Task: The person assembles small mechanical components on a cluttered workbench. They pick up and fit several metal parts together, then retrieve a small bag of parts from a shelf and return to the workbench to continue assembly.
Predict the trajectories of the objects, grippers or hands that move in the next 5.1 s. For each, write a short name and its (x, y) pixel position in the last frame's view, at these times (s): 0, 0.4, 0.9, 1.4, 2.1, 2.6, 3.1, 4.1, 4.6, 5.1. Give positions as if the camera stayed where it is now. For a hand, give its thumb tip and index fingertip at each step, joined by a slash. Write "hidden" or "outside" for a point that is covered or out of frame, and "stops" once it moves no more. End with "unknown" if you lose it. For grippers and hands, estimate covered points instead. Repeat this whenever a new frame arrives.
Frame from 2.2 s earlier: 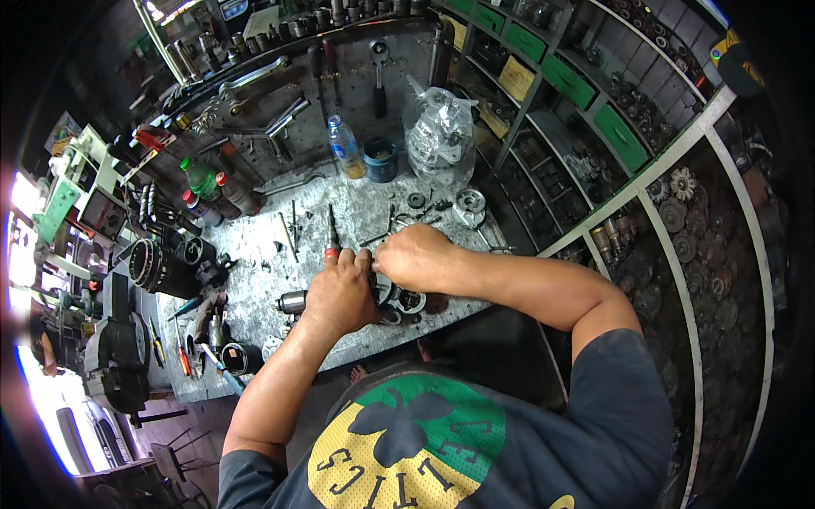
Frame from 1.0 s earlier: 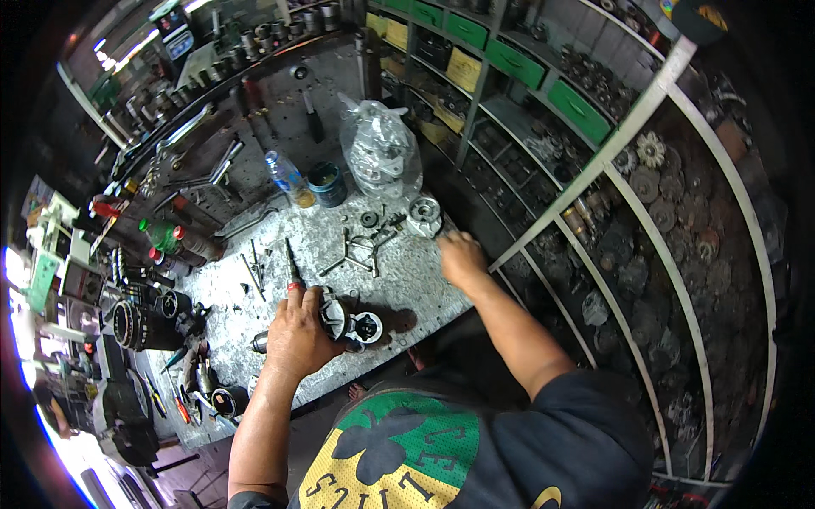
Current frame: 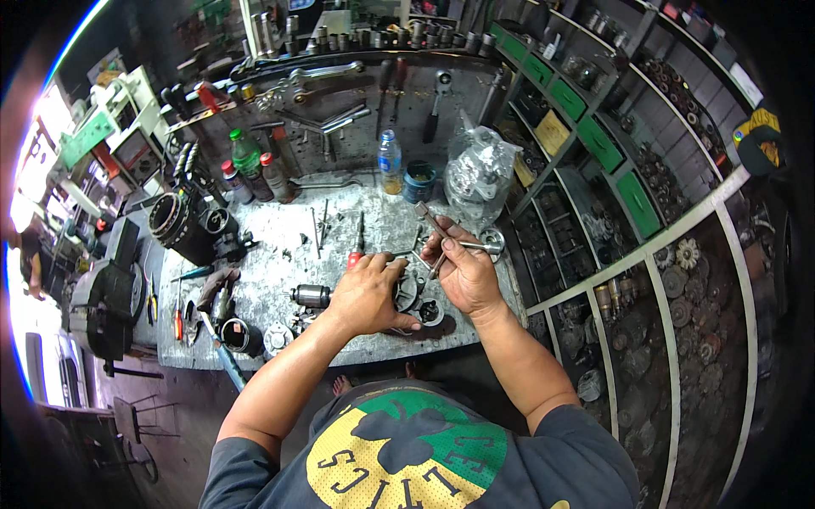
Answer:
metal T-handle socket wrench: (448, 241) (426, 247) (424, 255) (439, 253) (449, 251) (454, 241) (450, 239) (447, 246) (440, 249) (445, 242)
left hand: (414, 326)/(400, 260) (415, 292)/(402, 260) (423, 277)/(419, 271) (434, 272)/(426, 269) (443, 271)/(432, 270) (445, 268)/(431, 265) (442, 263)/(429, 263) stops
right hand: (448, 241)/(437, 221) (422, 251)/(409, 232) (427, 263)/(435, 255) (421, 251)/(441, 249) (431, 244)/(444, 230) (435, 241)/(458, 237) (436, 220)/(447, 216) (452, 244)/(436, 238) (423, 257)/(426, 240) (462, 254)/(449, 238)

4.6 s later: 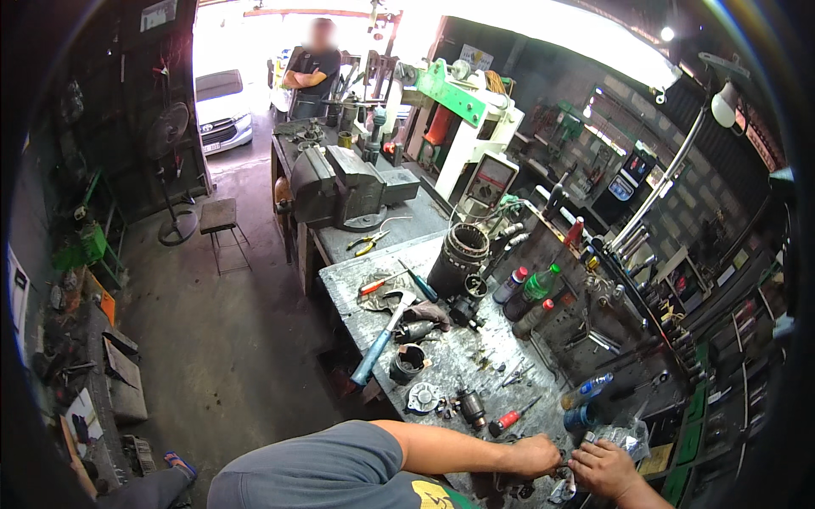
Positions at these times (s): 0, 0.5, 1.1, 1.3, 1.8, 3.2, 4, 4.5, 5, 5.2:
right hand: (567, 463)/(574, 456) (571, 480)/(575, 466) (571, 454)/(573, 466) (586, 459)/(596, 439) (582, 465)/(582, 451) (596, 454)/(599, 453) (574, 461)/(580, 462) (573, 461)/(581, 469) (567, 451)/(571, 465) (572, 466)/(569, 459)

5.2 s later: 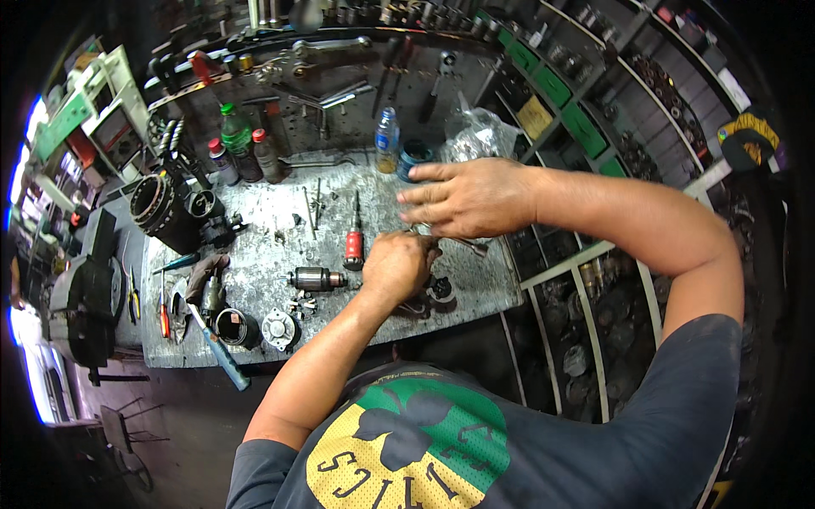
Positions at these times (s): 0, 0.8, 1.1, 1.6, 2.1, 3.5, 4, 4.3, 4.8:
metal T-handle socket wrench: (446, 235) (438, 234) (434, 248) (429, 239) (455, 221) (446, 235) (432, 235) (425, 222) (432, 237)
left hand: (435, 254)/(426, 249) (433, 254)/(419, 253) (431, 257)/(420, 253) (422, 257)/(411, 254) (412, 281)/(417, 224) (402, 299)/(406, 240) (424, 255)/(410, 254) (431, 251)/(420, 249) (426, 255)/(417, 252)
right hand: (445, 234)/(433, 229) (420, 219)/(444, 240) (427, 241)/(439, 228) (445, 240)/(424, 236) (454, 231)/(454, 226) (455, 239)/(443, 235) (435, 240)/(431, 237) (420, 236)/(441, 240) (448, 244)/(435, 240)

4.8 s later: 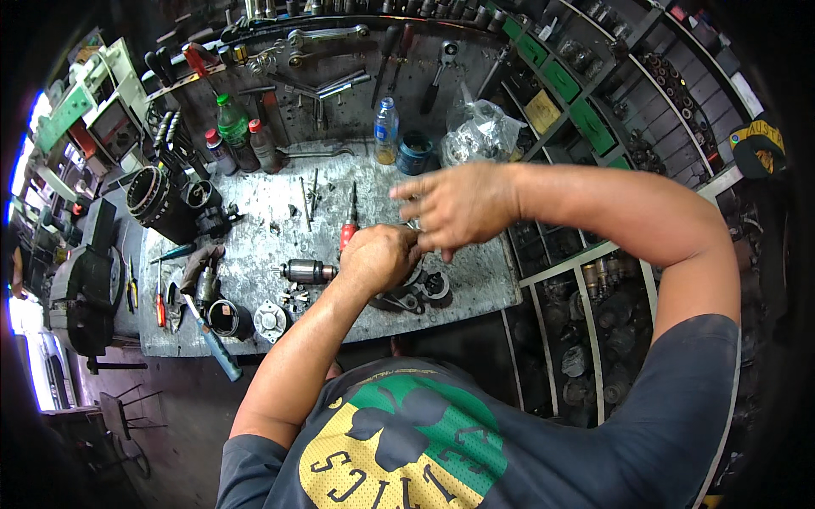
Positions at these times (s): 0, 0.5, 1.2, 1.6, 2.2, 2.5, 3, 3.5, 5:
metal T-handle socket wrench: (427, 233) (423, 242) (432, 225) (437, 235) (431, 233) (430, 223) (431, 204) (435, 262) (429, 233)
left hand: (420, 251)/(411, 248) (420, 251)/(408, 247) (424, 250)/(412, 247) (422, 251)/(414, 248) (422, 252)/(409, 252) (421, 253)/(409, 248) (421, 250)/(405, 241) (389, 299)/(379, 231) (392, 289)/(383, 231)
right hand: (442, 241)/(429, 236) (428, 248)/(433, 229) (408, 217)/(429, 222) (443, 238)/(432, 226) (434, 229)/(430, 226) (416, 234)/(444, 245) (437, 210)/(441, 206) (443, 266)/(437, 268) (421, 240)/(425, 230)

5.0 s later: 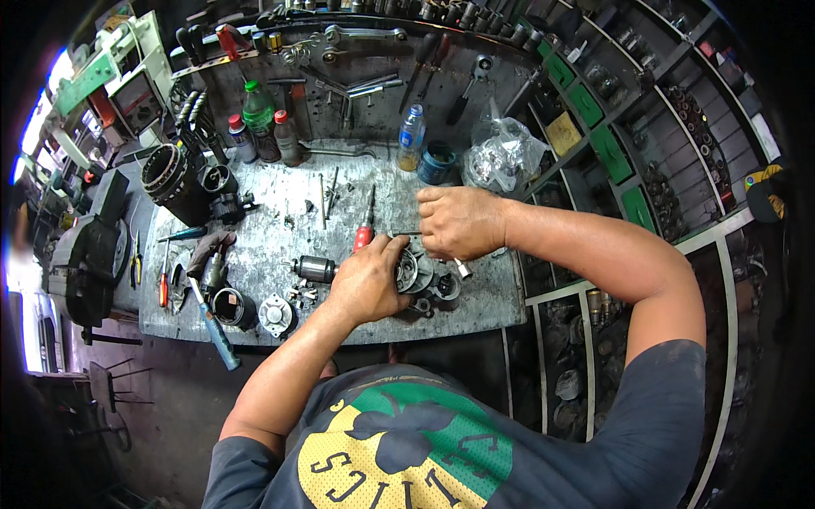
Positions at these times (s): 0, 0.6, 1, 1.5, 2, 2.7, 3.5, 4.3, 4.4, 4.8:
right hand: (438, 252)/(442, 242) (456, 240)/(451, 239) (448, 254)/(450, 251) (448, 246)/(449, 241) (439, 245)/(447, 241) (448, 245)/(444, 245) (437, 243)/(446, 241) (450, 246)/(450, 244) (449, 243)/(448, 239) (423, 229)/(430, 232)

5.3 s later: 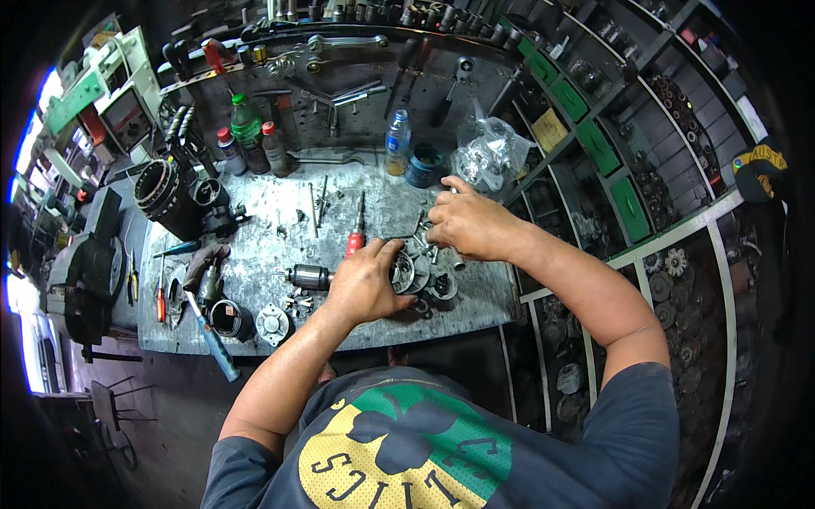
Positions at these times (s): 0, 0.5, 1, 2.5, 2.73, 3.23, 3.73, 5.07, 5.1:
metal T-handle socket wrench: (451, 238) (427, 248) (443, 238) (442, 243) (428, 249) (432, 242) (442, 250) (463, 276) (456, 277)
right hand: (443, 241)/(439, 242) (435, 250)/(441, 239) (443, 246)/(441, 238) (437, 247)/(432, 248) (425, 252)/(432, 245) (431, 243)/(437, 241) (439, 251)/(438, 247) (456, 275)/(459, 278) (453, 275)/(457, 278)

